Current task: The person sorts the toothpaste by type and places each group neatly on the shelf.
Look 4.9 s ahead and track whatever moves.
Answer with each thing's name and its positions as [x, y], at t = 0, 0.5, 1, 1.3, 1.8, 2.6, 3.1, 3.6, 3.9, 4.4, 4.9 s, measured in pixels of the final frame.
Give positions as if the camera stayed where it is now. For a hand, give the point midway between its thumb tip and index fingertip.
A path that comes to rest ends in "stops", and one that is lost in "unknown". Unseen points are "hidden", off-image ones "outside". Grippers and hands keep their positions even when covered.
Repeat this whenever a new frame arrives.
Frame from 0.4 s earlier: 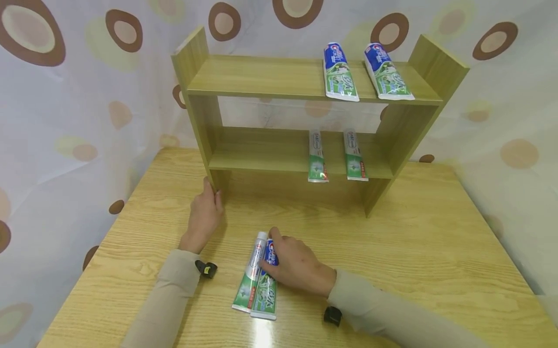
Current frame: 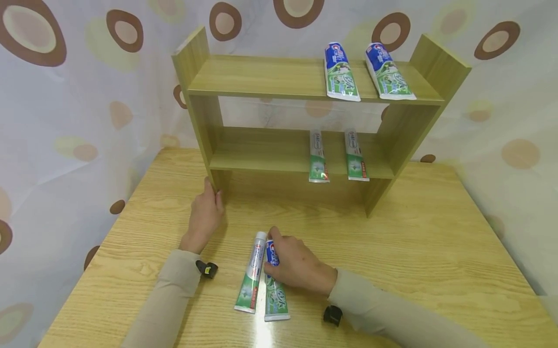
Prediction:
blue and green Crest toothpaste tube: [275, 280] [282, 275] [284, 264] [285, 254] [283, 239] [281, 219] [280, 202] [287, 190] [289, 184] [291, 179] [294, 166]
right hand: [274, 249] [278, 244] [279, 235] [280, 227] [279, 213] [277, 192] [276, 176] [279, 159] [279, 154] [279, 149] [279, 132]

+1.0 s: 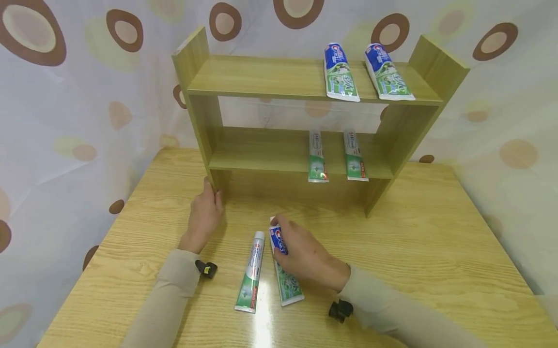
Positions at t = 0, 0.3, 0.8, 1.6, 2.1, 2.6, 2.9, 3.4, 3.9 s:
blue and green Crest toothpaste tube: [283, 264] [284, 253] [282, 239] [280, 219] [279, 202] [286, 190] [289, 184] [291, 179] [294, 166]
right hand: [278, 235] [279, 227] [278, 213] [276, 192] [276, 176] [278, 159] [278, 154] [279, 149] [279, 132]

